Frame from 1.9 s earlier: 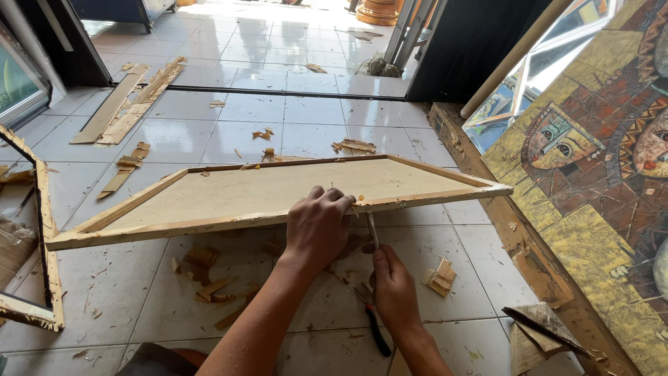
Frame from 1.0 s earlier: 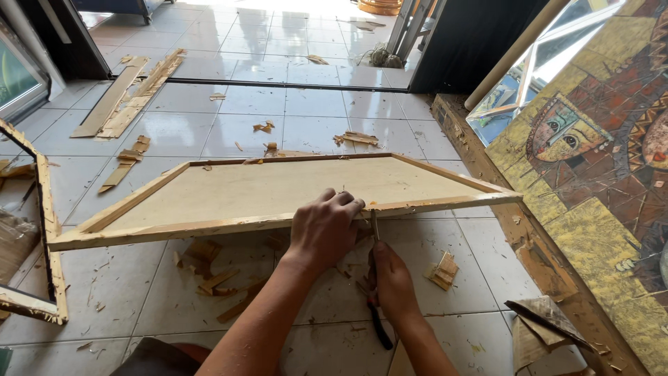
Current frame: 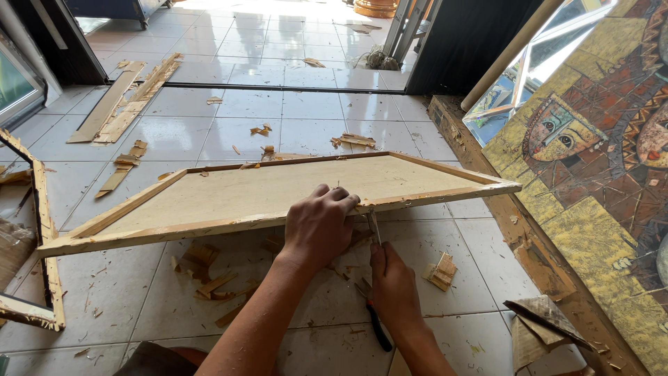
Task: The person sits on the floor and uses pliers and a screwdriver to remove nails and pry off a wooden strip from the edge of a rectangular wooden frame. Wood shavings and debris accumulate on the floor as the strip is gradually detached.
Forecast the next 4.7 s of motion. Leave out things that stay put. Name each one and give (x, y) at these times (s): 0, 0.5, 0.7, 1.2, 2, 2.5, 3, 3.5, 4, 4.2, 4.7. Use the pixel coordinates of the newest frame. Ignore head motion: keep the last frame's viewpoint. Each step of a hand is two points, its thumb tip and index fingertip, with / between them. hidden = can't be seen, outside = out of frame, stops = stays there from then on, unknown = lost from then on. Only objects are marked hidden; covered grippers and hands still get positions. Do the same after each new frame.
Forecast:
red-handled screwdriver: (379, 244) (369, 243) (386, 244) (389, 240) (390, 238) (392, 234) (389, 233) (422, 235) (375, 245) stops
left hand: (344, 219)/(355, 205) (354, 222)/(359, 210) (349, 213)/(360, 203) (348, 215)/(358, 203) (350, 214)/(346, 209) (344, 214)/(351, 201) (360, 222)/(357, 203) (346, 221)/(350, 204) (321, 207)/(329, 210) (322, 207)/(330, 211) (322, 205)/(340, 209)
right hand: (377, 247)/(377, 270) (375, 239)/(374, 273) (386, 245)/(386, 273) (390, 245)/(385, 269) (391, 242)/(386, 267) (389, 238)/(391, 259) (393, 226)/(393, 272) (401, 232)/(399, 235) (373, 251)/(369, 243) (367, 254)/(367, 227) (371, 254)/(369, 228)

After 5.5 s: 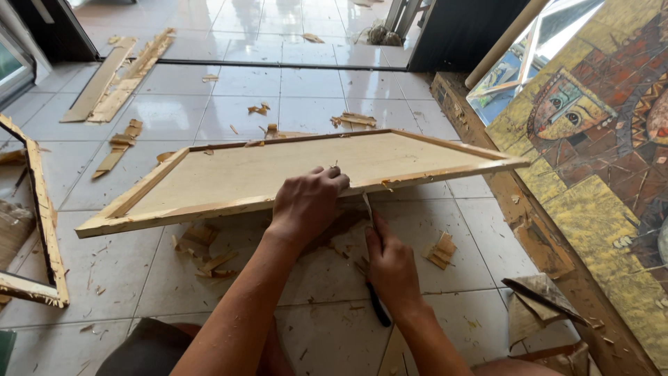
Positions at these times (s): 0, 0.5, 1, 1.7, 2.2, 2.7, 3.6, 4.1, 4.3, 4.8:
wooden frame with plywood panel: (292, 170) (295, 173) (282, 177) (280, 181) (282, 180) stops
red-handled screwdriver: (373, 227) (370, 225) (364, 231) (366, 228) (365, 237) (357, 234) (349, 235) (356, 233) stops
left hand: (334, 198)/(339, 193) (340, 198)/(344, 190) (321, 200)/(332, 191) (319, 199)/(337, 192) (327, 210)/(320, 204) (307, 202)/(318, 201) (321, 205)/(319, 203) (315, 206)/(320, 203) (315, 204)/(319, 201) (321, 195)/(325, 201)
right hand: (369, 231)/(370, 212) (366, 218)/(369, 210) (364, 233)/(352, 224) (370, 229)/(355, 243) (372, 239)/(363, 255) (357, 243)/(355, 222) (350, 239)/(339, 233) (355, 241)/(354, 227) (354, 241)/(353, 228) (350, 233)/(337, 229)

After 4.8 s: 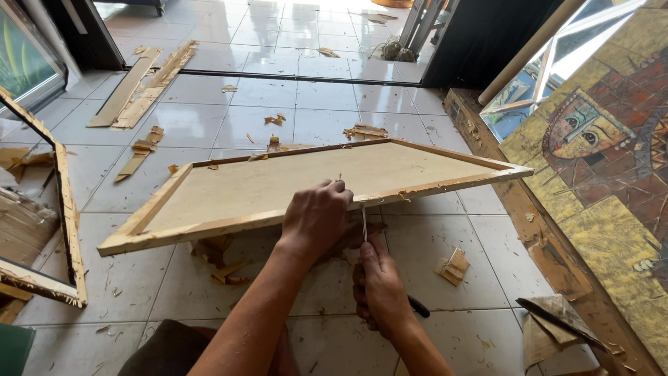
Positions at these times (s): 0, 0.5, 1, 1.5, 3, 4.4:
wooden frame with plywood panel: (299, 185) (298, 185) (301, 188) (302, 187) (313, 187) (315, 177)
red-handled screwdriver: (366, 242) (368, 239) (375, 244) (375, 245) (366, 261) (375, 239)
left hand: (335, 206)/(339, 212) (335, 207)/(339, 210) (342, 215)/(340, 215) (347, 219)/(340, 215) (349, 217)/(344, 217) (340, 209)/(332, 200)
right hand: (364, 244)/(350, 240) (371, 238)/(355, 248) (371, 247)/(366, 249) (373, 250)/(372, 252) (371, 261)/(368, 268) (379, 248)/(373, 220)

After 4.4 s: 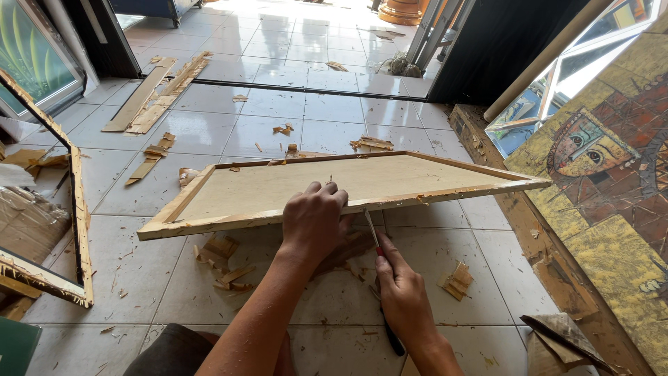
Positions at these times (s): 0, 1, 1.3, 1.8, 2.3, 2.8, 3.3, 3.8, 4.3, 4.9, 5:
wooden frame with plywood panel: (322, 186) (320, 191) (321, 193) (323, 193) (328, 198) (328, 197) (328, 195) (322, 195) stops
red-handled screwdriver: (379, 250) (373, 250) (373, 263) (379, 261) (390, 252) (391, 251) (382, 252) (382, 254) (381, 261) (388, 264) (387, 279)
left hand: (345, 219)/(338, 209) (344, 225)/(337, 219) (358, 231)/(343, 220) (352, 228)/(346, 222) (361, 235)/(350, 228) (361, 237)/(349, 228) (358, 231)/(349, 226) (352, 227)/(348, 225) (352, 226)/(349, 223) (348, 227)/(343, 226) (343, 229)/(343, 223)
right hand: (382, 258)/(377, 231) (375, 251)/(370, 276) (379, 244)/(372, 281) (383, 238)/(381, 281) (397, 249)/(393, 277) (395, 251)/(392, 279) (387, 244)/(384, 282) (387, 240)/(383, 280) (383, 236)/(380, 278) (391, 254)/(396, 281) (385, 279)/(383, 287)

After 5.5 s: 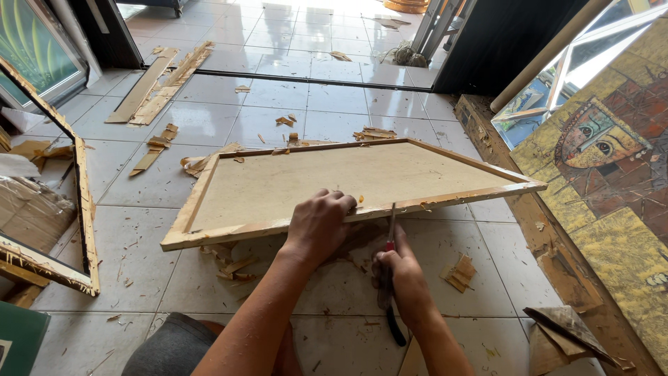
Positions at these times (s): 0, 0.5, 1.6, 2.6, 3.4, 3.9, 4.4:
red-handled screwdriver: (390, 243) (383, 242) (363, 248) (359, 250) (364, 248) stops
left hand: (338, 221)/(347, 210) (312, 207)/(328, 208) (319, 205)/(331, 206) (322, 214)/(329, 211) (328, 210)/(333, 211) stops
right hand: (383, 255)/(383, 225) (381, 253)/(381, 237) (362, 259)/(363, 227) (355, 254)/(360, 226) (359, 255)/(366, 225) (359, 252)/(363, 225) (365, 247)/(356, 250)

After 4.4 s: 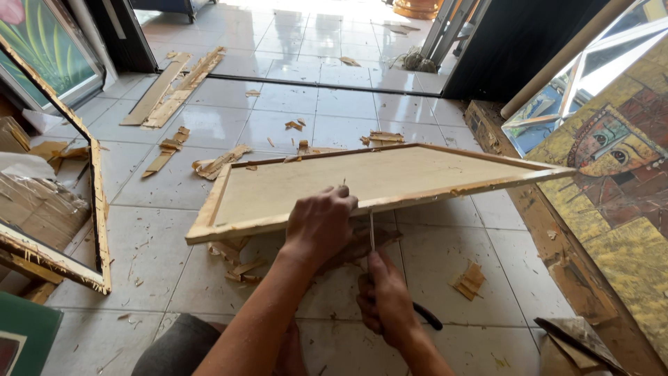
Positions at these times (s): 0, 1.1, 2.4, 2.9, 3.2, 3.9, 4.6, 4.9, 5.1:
wooden frame with plywood panel: (347, 182) (363, 189) (362, 178) (365, 179) (365, 178) (364, 178) (366, 179) stops
red-handled screwdriver: (373, 252) (401, 247) (369, 251) (373, 250) stops
left hand: (340, 217)/(345, 217) (354, 217)/(361, 222) (329, 206)/(342, 207) (339, 219)/(347, 217) (336, 216)/(347, 215) (341, 215)/(347, 214) (343, 213)/(350, 214) stops
right hand: (372, 252)/(363, 254) (396, 244)/(391, 270) (366, 258)/(367, 232) (374, 255)/(367, 239) (375, 256)/(369, 240) (374, 255)/(368, 241) (377, 246)/(378, 269) (380, 242)/(377, 273) (378, 240)/(375, 274)

